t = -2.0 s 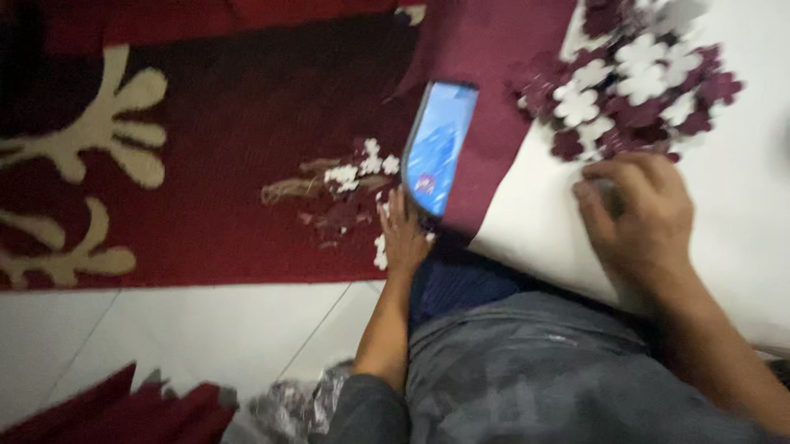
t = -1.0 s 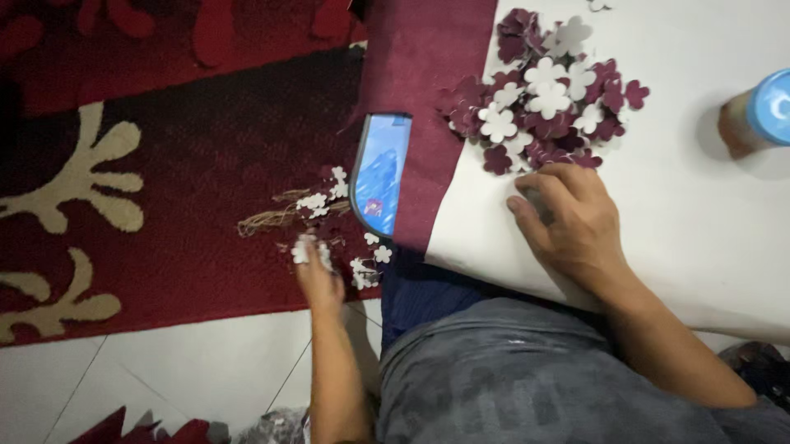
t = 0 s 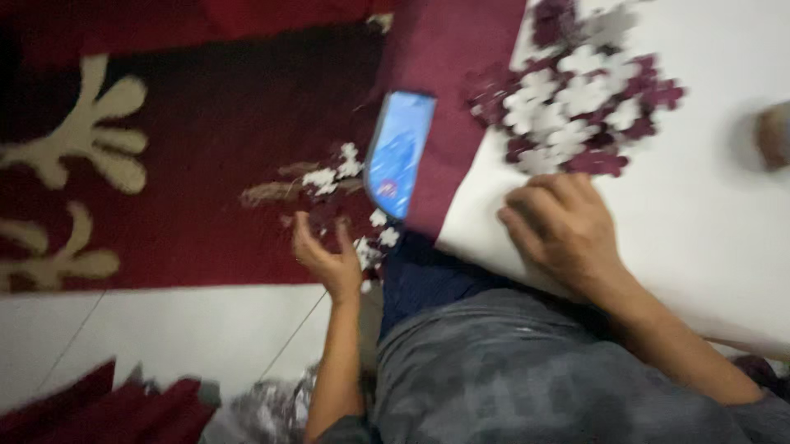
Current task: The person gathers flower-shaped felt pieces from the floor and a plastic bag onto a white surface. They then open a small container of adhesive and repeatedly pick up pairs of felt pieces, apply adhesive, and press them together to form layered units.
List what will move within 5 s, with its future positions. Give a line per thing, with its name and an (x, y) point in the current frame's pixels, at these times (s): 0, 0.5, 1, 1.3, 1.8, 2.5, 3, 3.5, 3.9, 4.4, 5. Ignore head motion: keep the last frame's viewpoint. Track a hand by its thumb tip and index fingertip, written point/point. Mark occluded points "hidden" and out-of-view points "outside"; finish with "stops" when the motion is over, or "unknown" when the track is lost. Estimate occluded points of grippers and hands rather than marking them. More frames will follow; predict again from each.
pile of maroon and white felt flowers: (574, 96) (574, 96) (574, 96) (574, 96) (574, 96) (574, 96) (574, 96) (574, 96) (574, 96) (574, 96) (585, 81)
handful of white and maroon felt flowers: hidden hidden hidden (338, 248) (511, 92) hidden hidden hidden hidden hidden hidden
handful of mostly maroon felt flowers: (320, 181) (320, 181) (320, 181) (320, 181) (320, 181) (320, 181) (320, 181) (320, 181) (307, 166) (255, 208) (266, 91)
left hand: (342, 220)/(296, 209) (405, 232)/(363, 197) (394, 226)/(390, 218) (325, 225)/(332, 233) (522, 56)/(522, 57) (266, 133)/(241, 133) (329, 171)/(277, 175) (350, 161)/(284, 134) (315, 146)/(304, 136) (226, 189)/(237, 170) (266, 44)/(283, 30)
right hand: (507, 214)/(517, 201) (491, 210)/(499, 201) (509, 214)/(520, 202) (537, 212)/(550, 182) (559, 220)/(579, 177) (555, 211)/(576, 172) (551, 201)/(569, 161) outside outside outside (730, 51)/outside

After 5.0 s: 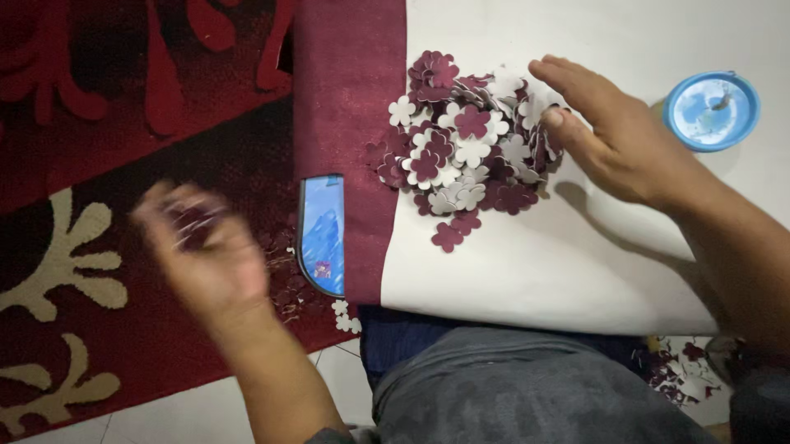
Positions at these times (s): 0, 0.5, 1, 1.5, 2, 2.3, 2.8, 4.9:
pile of maroon and white felt flowers: (467, 142) (467, 142) (486, 136) stops
small bunch of felt flowers: hidden hidden hidden (296, 240) (296, 240) (299, 238) (253, 239) hidden
left hand: (149, 216)/(166, 196) (383, 153)/(388, 103) (311, 289)/(295, 284) (344, 305)/(323, 288) (276, 224)/(230, 223) (313, 224)/(283, 203) (246, 219)/(239, 216) (308, 304)/(244, 310)
right hand: (548, 116)/(538, 67) (565, 139)/(552, 99) (558, 268)/(550, 202) (567, 339)/(524, 313) (533, 273)/(524, 255) (515, 256)/(517, 243) (528, 256)/(524, 238) unknown

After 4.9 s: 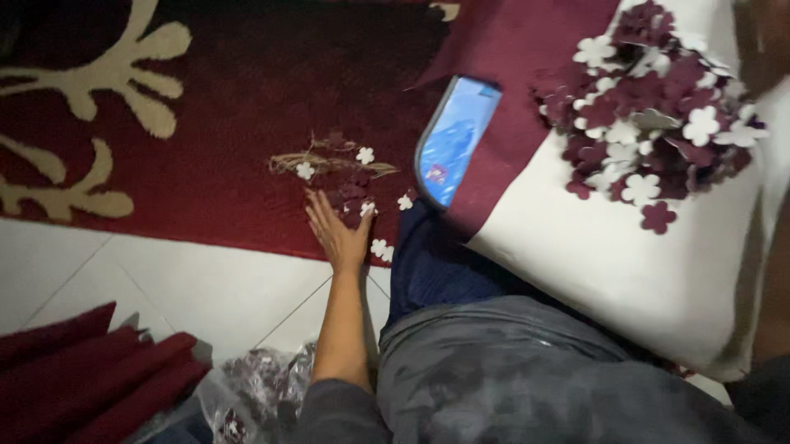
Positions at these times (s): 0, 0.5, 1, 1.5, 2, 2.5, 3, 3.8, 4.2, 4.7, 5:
handful of white and maroon felt flowers: (358, 200) (356, 199) (320, 192) (672, 100) hidden hidden hidden hidden hidden hidden hidden
white felt flower: (305, 170) (305, 170) (305, 170) (305, 170) (305, 170) (305, 170) (305, 170) (305, 170) (305, 170) (306, 165) (257, 184)
left hand: (375, 206)/(313, 184) (387, 183)/(346, 154) (314, 184)/(317, 183) (662, 122)/(654, 98) (568, 127)/(564, 94) (410, 264)/(405, 241) (396, 261)/(390, 254) (650, 155)/(653, 82) (302, 155)/(298, 145) (317, 157)/(302, 150) (256, 160)/(255, 164)

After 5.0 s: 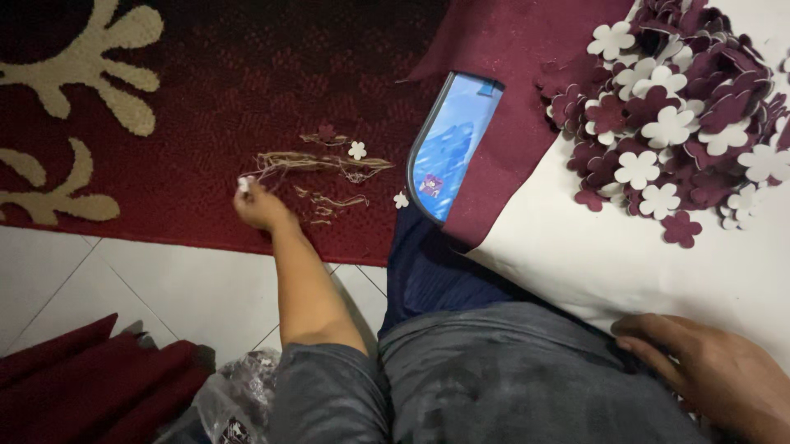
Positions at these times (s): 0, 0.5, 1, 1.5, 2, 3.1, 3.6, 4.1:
pile of maroon and white felt flowers: (673, 117) (673, 117) (673, 117) (673, 117) (673, 117) (673, 117) (703, 104) (760, 103)
white felt flower: (244, 185) (350, 149) hidden hidden hidden hidden hidden hidden
left hand: (239, 169)/(238, 172) (358, 137)/(348, 137) (363, 154)/(359, 142) (413, 207)/(414, 190) (433, 208)/(424, 194) outside (595, 181)/(590, 118) (642, 186)/(655, 126)
right hand: (623, 347)/(624, 333) (618, 345)/(621, 335) (621, 347)/(624, 340) (627, 358)/(634, 346) outside outside (654, 241)/(637, 178) (696, 288)/(674, 226)

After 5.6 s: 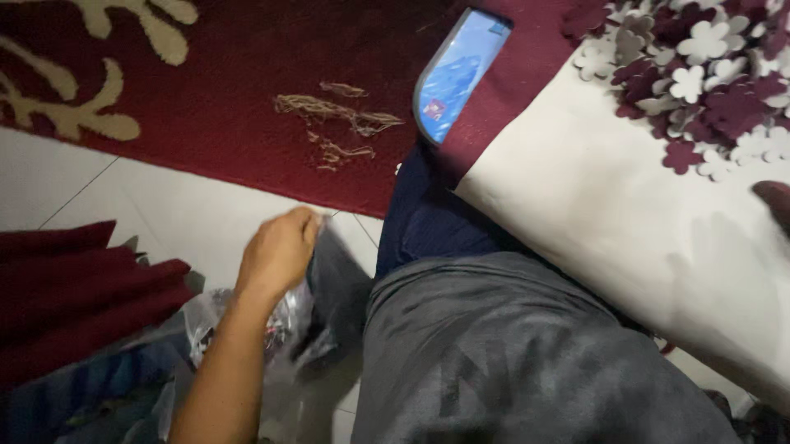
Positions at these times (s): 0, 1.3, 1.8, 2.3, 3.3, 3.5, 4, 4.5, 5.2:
clear plastic bag of felt pieces: (331, 296) (322, 92) (322, 92) (322, 92) (322, 92) (322, 92) (323, 82) (350, 146) (343, 145)
black plastic bag: hidden (333, 90) (333, 90) (333, 90) (333, 90) (333, 90) (334, 93) (358, 171) (355, 159)
left hand: (317, 217)/(310, 223) (441, 188)/(448, 178) (401, 183)/(369, 160) (385, 160)/(354, 139) (658, 22)/outside (643, 48)/(669, 3) (341, 139)/(300, 124) (354, 197)/(314, 177) (331, 143)/(326, 127)
right hand: (698, 224)/(740, 165) (538, 231)/(557, 173) (540, 225)/(558, 173) (541, 226)/(559, 171) (549, 228)/(571, 172) (551, 226)/(573, 170) (470, 213)/(471, 161) (403, 180)/(400, 160) (391, 199)/(388, 148)

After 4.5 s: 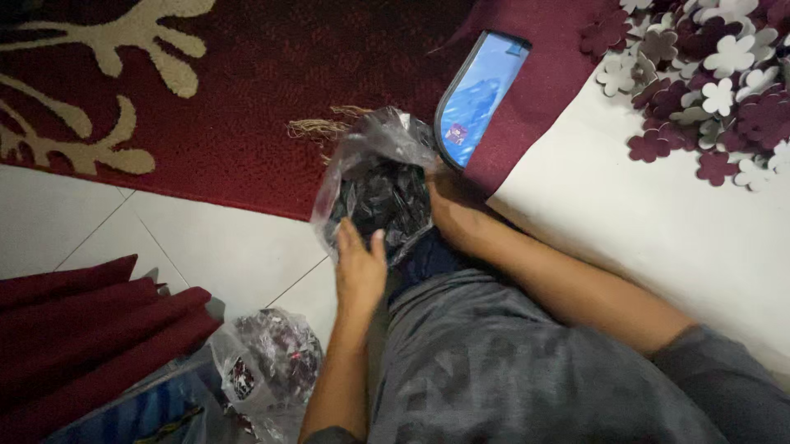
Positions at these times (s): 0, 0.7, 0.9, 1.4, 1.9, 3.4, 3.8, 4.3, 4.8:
clear plastic bag of felt pieces: (377, 179) (372, 179) (366, 176) (369, 180) (361, 161) stops
black plastic bag: (383, 200) (377, 187) (372, 175) (372, 179) (378, 188) (380, 227) (386, 225) (347, 247) (201, 359)
left hand: (380, 226)/(340, 209) (353, 174)/(346, 157) (364, 165)/(325, 143) (355, 187)/(345, 182) (360, 160)/(378, 155) (343, 281)/(297, 180) (366, 260)/(309, 165) (243, 236)/(208, 177) (112, 345)/(64, 277)
right hand: (427, 206)/(422, 185) (418, 227)/(412, 176) (414, 225)/(412, 196) (417, 258)/(422, 252) (390, 230)/(395, 188) (445, 259)/(429, 180) (440, 253)/(427, 176) (450, 284)/(435, 204) (389, 370)/(342, 301)

